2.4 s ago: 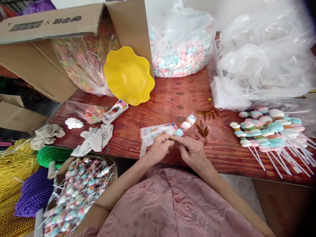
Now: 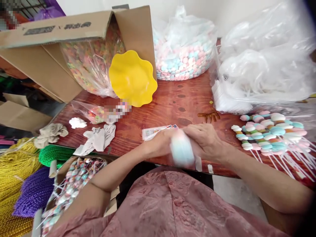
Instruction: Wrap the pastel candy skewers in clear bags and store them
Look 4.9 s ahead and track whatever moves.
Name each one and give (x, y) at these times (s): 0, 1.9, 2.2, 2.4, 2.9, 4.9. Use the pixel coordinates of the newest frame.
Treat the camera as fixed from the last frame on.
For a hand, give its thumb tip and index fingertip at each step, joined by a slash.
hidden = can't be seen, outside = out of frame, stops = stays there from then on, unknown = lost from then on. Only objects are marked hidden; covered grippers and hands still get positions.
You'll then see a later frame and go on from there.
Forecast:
wrapped pastel candy skewer: (181, 148) (98, 182) hidden hidden hidden hidden
left hand: (189, 145)/(193, 143) (99, 182)/(109, 174) (111, 165)/(113, 162) (164, 145)/(165, 143) (162, 139)/(166, 139) (157, 140)/(158, 143)
right hand: (184, 137)/(183, 142) (166, 154)/(166, 150) (174, 152)/(170, 153) (186, 154)/(181, 155) (257, 154)/(257, 156) (237, 157)/(239, 155)

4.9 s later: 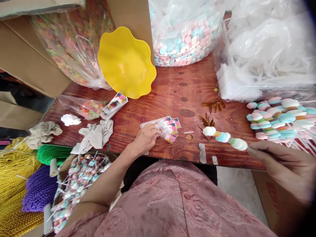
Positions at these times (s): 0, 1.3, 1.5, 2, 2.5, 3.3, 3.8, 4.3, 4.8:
pastel candy skewer: (225, 138) (203, 135) (196, 142) (190, 145) (188, 142) (184, 140) (179, 135) (177, 134) (176, 135)
clear printed candy bag: (160, 130) (162, 131) (162, 129) (162, 130) (162, 130) (163, 132) (161, 132) (162, 131) (168, 134)
left hand: (158, 134)/(160, 136) (161, 134)/(159, 136) (161, 132)/(159, 134) (163, 133)/(160, 136) (164, 135)/(162, 138) (166, 138)/(164, 141) (162, 138)/(160, 141) (165, 139)/(164, 127) (170, 135)/(169, 133)
right hand: (247, 149)/(248, 147) (221, 149)/(219, 148) (215, 155)/(214, 154) (210, 159)/(205, 157) (206, 157)/(203, 154) (209, 148)/(201, 146) (204, 137)/(201, 141) (202, 139)/(195, 139) (199, 138)/(196, 141)

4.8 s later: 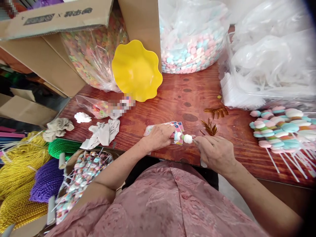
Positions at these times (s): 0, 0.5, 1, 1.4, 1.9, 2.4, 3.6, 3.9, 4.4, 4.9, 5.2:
pastel candy skewer: (178, 137) (184, 142) (179, 141) (178, 142) (184, 135) (175, 127) (165, 128) (166, 129) (163, 132) (164, 128) (162, 128)
clear printed candy bag: (170, 136) (175, 143) (175, 140) (176, 141) (180, 136) (163, 117) (157, 120) (159, 121) (157, 124) (156, 122) (156, 120)
left hand: (172, 137)/(171, 135) (178, 156)/(177, 150) (182, 149)/(180, 145) (181, 152)/(181, 144) (184, 147)/(187, 135) (159, 98)/(169, 113) (148, 105)/(155, 118) (157, 108)/(160, 120) (158, 116)/(158, 123) (159, 113)/(159, 121) (161, 114)/(161, 124)
right hand: (199, 141)/(197, 144) (211, 139)/(203, 139) (203, 144)/(199, 147) (197, 145)/(195, 149) (201, 142)/(195, 142) (190, 143)/(186, 141) (180, 142)/(174, 139) (178, 141)/(173, 142) (169, 142)/(172, 150) (180, 140)/(175, 140) (172, 138)/(178, 147)

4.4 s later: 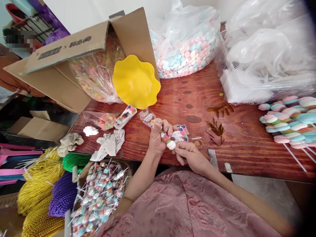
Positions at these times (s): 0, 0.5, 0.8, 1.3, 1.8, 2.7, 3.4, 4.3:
pastel candy skewer: (166, 138) (167, 134) (165, 134) (165, 131) (164, 132) (163, 130) (160, 131) (160, 134)
left hand: (158, 123)/(160, 129) (160, 120)/(161, 127) (161, 121)/(163, 130) (153, 116)/(156, 118) (143, 116)/(152, 124) (151, 117)/(162, 126) (154, 119)/(161, 127) (146, 120)/(154, 128)
right hand: (174, 147)/(178, 155) (184, 144)/(180, 145) (176, 143)/(183, 151) (181, 139)/(178, 142) (179, 140)/(182, 147) (184, 139)/(178, 140) (181, 143)/(179, 149) (176, 144)/(179, 150)

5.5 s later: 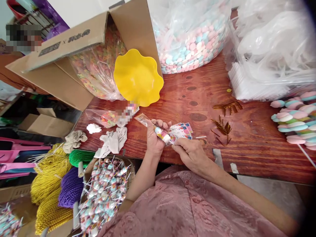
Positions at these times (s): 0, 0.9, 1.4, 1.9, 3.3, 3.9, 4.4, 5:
pastel candy skewer: (161, 134) (165, 130) (164, 134) (165, 133) (167, 135) (167, 137) (167, 136) (164, 126)
clear printed candy bag: (157, 131) (162, 130) (162, 133) (163, 132) (164, 133) (165, 135) (165, 134) (164, 126)
left hand: (147, 118)/(156, 125) (150, 118)/(158, 123) (151, 121)/(159, 127) (153, 120)/(161, 125) (155, 120)/(162, 126) (159, 124)/(165, 130) (160, 124)/(166, 130) (176, 128)/(176, 134)
right hand: (175, 144)/(181, 153) (184, 137)/(186, 144) (182, 142)/(184, 149) (180, 141)/(182, 145) (187, 142)/(187, 148) (183, 147)/(183, 153) (181, 149)/(181, 154) (183, 144)/(181, 149)

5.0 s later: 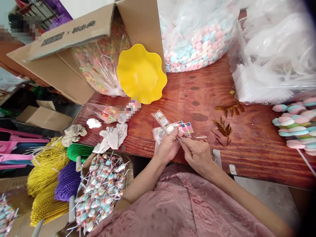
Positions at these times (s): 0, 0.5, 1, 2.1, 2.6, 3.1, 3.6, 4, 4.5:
pastel candy skewer: (165, 124) (197, 126) (204, 150) (194, 126) (198, 126) (191, 126) (194, 126) (199, 134) (208, 200)
clear printed candy bag: (165, 124) (197, 124) (204, 150) (194, 126) (199, 125) (193, 125) (196, 125) (202, 133) (213, 206)
gold twist tie: hidden hidden hidden hidden (189, 134) (180, 136) (181, 138) (183, 136) (191, 165)
left hand: (177, 126)/(177, 132) (196, 155)/(188, 164) (186, 155)/(187, 155) (187, 139)/(182, 145) (188, 138)/(186, 144) (180, 140)/(182, 146) (182, 137)/(182, 144) (187, 141)/(186, 148) (191, 176)/(186, 174)
right hand: (183, 143)/(181, 147) (193, 142)/(181, 141) unknown

